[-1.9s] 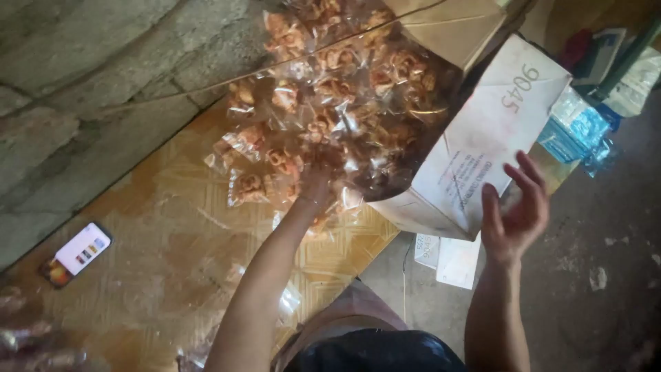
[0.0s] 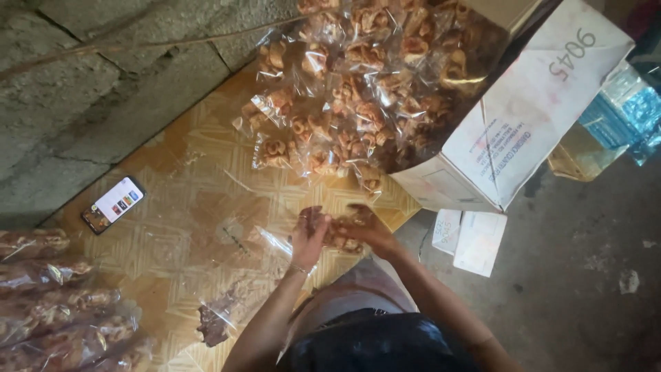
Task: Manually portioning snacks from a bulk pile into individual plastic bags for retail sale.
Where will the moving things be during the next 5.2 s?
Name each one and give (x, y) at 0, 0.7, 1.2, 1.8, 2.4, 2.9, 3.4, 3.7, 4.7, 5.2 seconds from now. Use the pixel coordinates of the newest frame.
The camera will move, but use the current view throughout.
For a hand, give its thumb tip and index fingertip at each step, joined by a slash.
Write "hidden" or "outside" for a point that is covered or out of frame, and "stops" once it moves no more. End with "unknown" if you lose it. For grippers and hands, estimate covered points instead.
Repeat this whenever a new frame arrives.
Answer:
large clear plastic bag: (253, 263) (253, 263) (253, 263) (253, 263) (260, 269) (246, 273) (211, 269) (199, 269) (232, 274) (240, 264)
bunch of small snack packets: (343, 234) (355, 223) (350, 222) (324, 195) (364, 255) (271, 283) (258, 296) (260, 280) (235, 246) (227, 229)
small snack packet: (274, 153) (274, 153) (277, 166) (280, 183) (344, 247) (248, 290) (240, 304) hidden hidden hidden
left hand: (330, 210)/(322, 205) (335, 193)/(337, 196) (305, 172)/(295, 171) (274, 184)/(271, 170) (304, 289)/(282, 269) (264, 281)/(259, 272) (222, 279)/(215, 278) (253, 296)/(241, 309) (266, 288)/(259, 274) (242, 315)/(245, 312)
right hand: (340, 231)/(349, 201) (355, 223)/(359, 204) (356, 223)/(356, 201) (331, 193)/(333, 185) (372, 242)/(366, 230) (297, 268)/(278, 256) (273, 292)/(258, 268) (265, 283)/(266, 263) (251, 262)/(255, 242) (236, 250)/(239, 219)

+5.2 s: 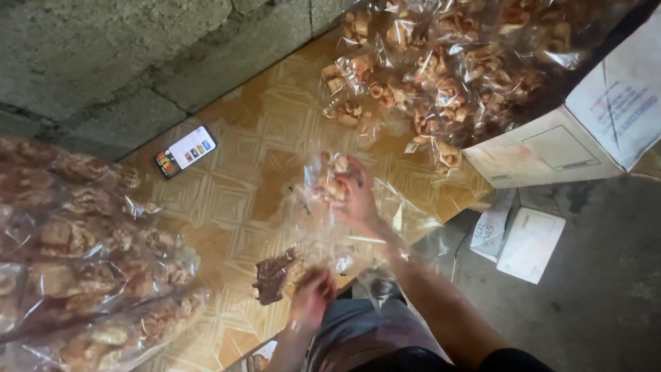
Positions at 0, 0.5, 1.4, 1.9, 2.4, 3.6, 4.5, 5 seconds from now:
large clear plastic bag: (341, 217) (340, 236) (332, 224) (326, 224) (326, 224) (326, 224) (326, 224) (316, 248)
bunch of small snack packets: (330, 181) (304, 214) (284, 203) hidden hidden (284, 207) stops
bunch of small snack packets: hidden hidden (363, 67) (348, 82) (363, 62) (427, 140) (409, 199) (438, 289)
left hand: (322, 273)/(325, 270) (315, 253)/(317, 199) (298, 232)/(329, 182) (375, 68)/(351, 72) (348, 74)/(325, 55) (407, 132)/(399, 103) (370, 166)/(368, 169) (380, 287)/(374, 277)
right hand: (326, 206)/(338, 175) (314, 222)/(310, 201) (439, 229)/(446, 222) (380, 131)/(389, 93) (456, 135)/(442, 100) (450, 177)/(454, 161) (429, 227)/(402, 186) (452, 270)/(420, 273)

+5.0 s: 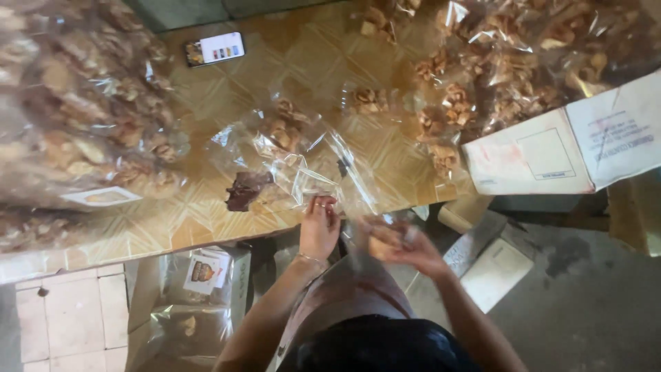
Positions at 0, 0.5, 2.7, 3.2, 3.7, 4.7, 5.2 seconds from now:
large clear plastic bag: (294, 160) (286, 157) (301, 102) (306, 137) (318, 135) (315, 124) (320, 121)
bunch of small snack packets: (286, 126) (286, 126) (286, 126) (286, 126) (309, 102) (301, 95) (303, 95)
bunch of small snack packets: (387, 236) (336, 181) (281, 104) (270, 139) (295, 132) (290, 121) (279, 127)
left hand: (336, 214)/(335, 201) (272, 205)/(264, 208) (339, 189)/(342, 176) (355, 151)/(367, 131) (322, 116)/(323, 82) (323, 110)/(318, 73) (321, 104)/(330, 85)
right hand: (408, 228)/(378, 219) (339, 180)/(345, 169) (270, 98)/(261, 82) (277, 137)/(285, 111) (321, 131)/(328, 120) (331, 90)/(324, 99) (327, 157)/(327, 140)

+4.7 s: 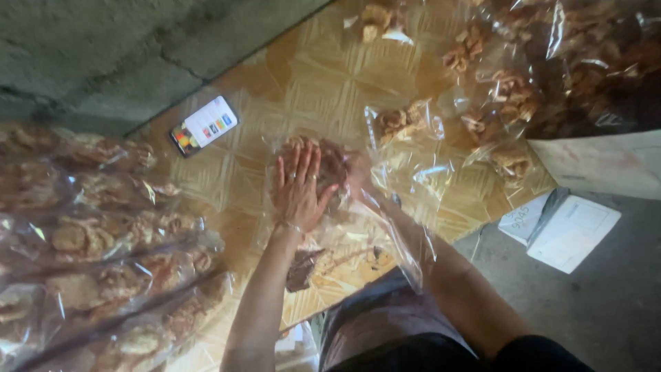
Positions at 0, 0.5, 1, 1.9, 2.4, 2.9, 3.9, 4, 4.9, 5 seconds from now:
large clear plastic bag: (336, 202) (338, 192) (341, 208) (341, 208) (341, 208) (341, 208) (341, 208) (341, 208) (360, 201) (373, 219)
bunch of small snack packets: (305, 165) (319, 167) (330, 169) stops
bunch of small snack packets: (305, 202) (308, 213) (311, 225) stops
small snack packet: (403, 123) (403, 123) (410, 122) (467, 170) (505, 165) (517, 180) (522, 247) (508, 257) (390, 187) (399, 203)
small snack packet: (508, 162) (508, 162) (518, 178) (463, 184) (510, 170) (510, 190) (526, 249) (510, 259) (391, 193) hidden
small snack packet: hidden hidden hidden (510, 114) (510, 114) (457, 112) (513, 242) (498, 259) (390, 196) hidden
left hand: (339, 186)/(319, 149) (334, 180)/(336, 154) (418, 159)/(427, 126) (485, 140)/(474, 135) (518, 143)/(510, 144) (478, 119)/(457, 113) (442, 245)/(476, 214) (429, 238)/(458, 211) (488, 283)/(493, 269) (466, 261)/(459, 212)
right hand: (338, 156)/(334, 169) (360, 227)/(353, 209) (521, 198)/(551, 179) (543, 175)/(528, 157) (542, 170)/(547, 168) (554, 182)/(544, 180) (554, 261)/(539, 231) (520, 290)/(513, 237) (452, 211)/(438, 200) (422, 204)/(395, 202)

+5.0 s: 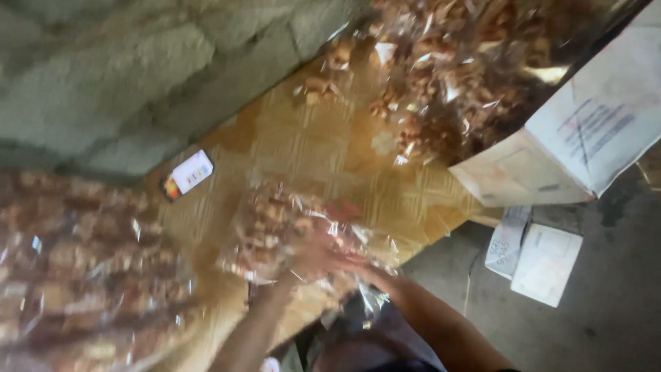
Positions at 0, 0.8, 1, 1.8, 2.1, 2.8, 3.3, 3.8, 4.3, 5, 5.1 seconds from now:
large clear plastic bag: (305, 238) (280, 258) (283, 252) (289, 238) (289, 238) (289, 238) (289, 238) (289, 238) (289, 238) (290, 247) (284, 256)
small snack packet: (385, 101) (385, 101) (385, 101) (363, 110) (325, 140) (397, 143) (410, 169) (387, 187) (394, 217) (373, 273) (362, 270)
small snack packet: hidden (391, 32) (391, 32) (391, 32) (391, 32) (391, 32) (387, 84) (362, 157) (370, 216) (354, 292) (343, 290)
left hand: (356, 257)/(347, 218) (318, 250)/(318, 207) (319, 239)/(320, 209) (372, 121)/(366, 111) (316, 147)/(312, 144) (372, 107)/(372, 91) (368, 97)/(374, 93) (335, 152)/(337, 147) (332, 216)/(338, 205) (342, 289)/(343, 285) (336, 301)/(334, 294)
right hand: (330, 217)/(307, 218) (298, 222)/(296, 198) (362, 244)/(360, 216) (409, 164)/(410, 151) (392, 152)/(395, 142) (392, 138)/(398, 127) (427, 167)/(418, 160) (396, 178)/(388, 161) (411, 226)/(407, 206) (377, 283)/(363, 259) (363, 281)/(353, 259)

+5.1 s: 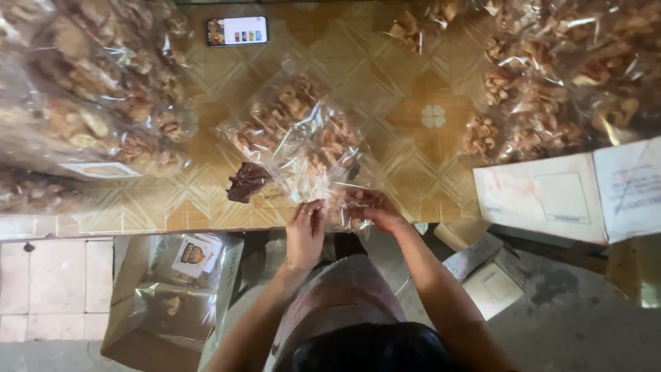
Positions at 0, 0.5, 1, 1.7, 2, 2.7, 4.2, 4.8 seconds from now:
large clear plastic bag: (302, 143) (289, 144) (288, 140) (298, 143) (291, 144) (306, 135) (298, 137) (312, 137)
small snack packet: (351, 209) (316, 194) (297, 175) (308, 170) (306, 174) hidden hidden hidden
small snack packet: (341, 205) (291, 180) (278, 147) hidden hidden hidden hidden hidden
left hand: (323, 213)/(325, 206) (318, 234)/(316, 219) (338, 232)/(344, 222) (292, 188)/(305, 148) (307, 218)/(305, 151) (333, 139)/(332, 112) (337, 135)/(333, 106) (347, 145)/(350, 118)
right hand: (350, 216)/(349, 194) (323, 207)/(324, 181) (291, 201)/(291, 169) (324, 166)/(320, 151) (320, 168)/(327, 154) (341, 160)/(339, 155) (339, 137)/(341, 123) (349, 174)/(351, 142)

